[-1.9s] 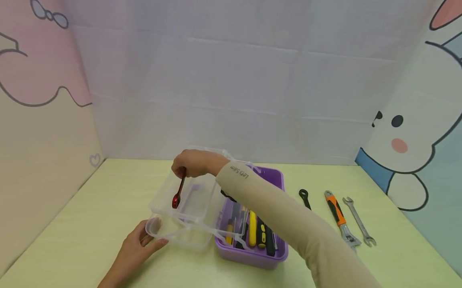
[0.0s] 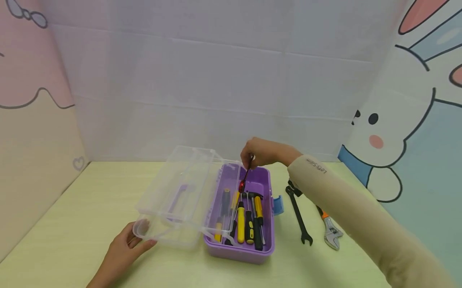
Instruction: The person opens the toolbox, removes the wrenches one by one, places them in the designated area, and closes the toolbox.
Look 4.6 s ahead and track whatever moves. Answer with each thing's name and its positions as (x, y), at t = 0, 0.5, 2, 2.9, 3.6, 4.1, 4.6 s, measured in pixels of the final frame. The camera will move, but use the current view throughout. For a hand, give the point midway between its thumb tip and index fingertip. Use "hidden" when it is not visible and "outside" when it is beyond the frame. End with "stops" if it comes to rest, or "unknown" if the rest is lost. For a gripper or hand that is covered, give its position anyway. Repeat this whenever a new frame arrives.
red combination wrench: (247, 172) (265, 176) (322, 189) (345, 198) (352, 203) (353, 209) (354, 210)
right hand: (248, 169) (265, 173) (321, 193) (339, 200) (347, 204) (349, 210) (349, 211)

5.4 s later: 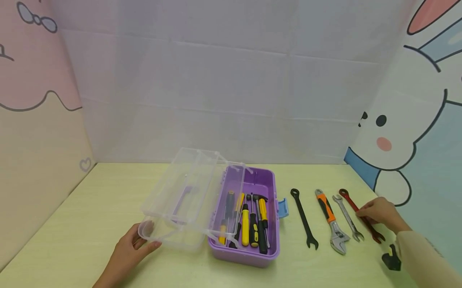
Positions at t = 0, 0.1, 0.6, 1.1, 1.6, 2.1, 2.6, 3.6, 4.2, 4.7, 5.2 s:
left hand: (154, 233) (153, 233) (153, 233) (154, 233) (153, 233) (153, 233) (154, 233) (154, 232) (155, 231) (154, 227) (151, 219)
right hand: (358, 216) (358, 215) (356, 211) (340, 203) (313, 204) (288, 205) (280, 206) stops

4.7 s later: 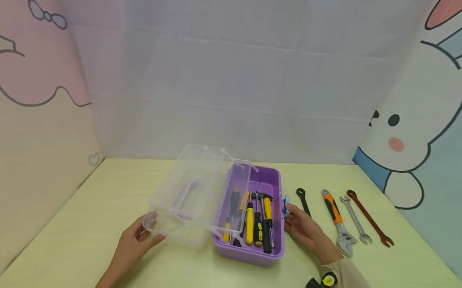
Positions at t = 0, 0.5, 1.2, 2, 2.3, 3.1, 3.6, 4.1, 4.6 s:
purple toolbox with clear lid: (227, 210) (228, 208) (230, 207) (235, 206) (237, 205) (242, 198) (245, 198) stops
left hand: (158, 223) (156, 215) (161, 206) (177, 198) (187, 196) (212, 188) (223, 193) (242, 199) (243, 196)
right hand: (282, 205) (282, 205) (282, 204) (282, 204) (282, 205) (279, 196) stops

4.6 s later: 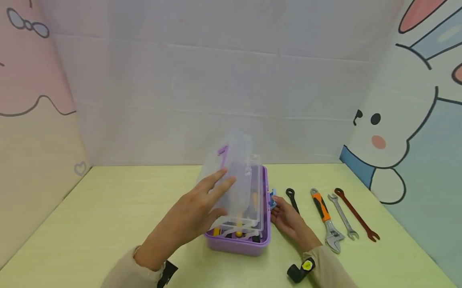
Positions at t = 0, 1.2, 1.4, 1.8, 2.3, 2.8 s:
left hand: (230, 198) (250, 216) (252, 219) (254, 221) (254, 220) (256, 224)

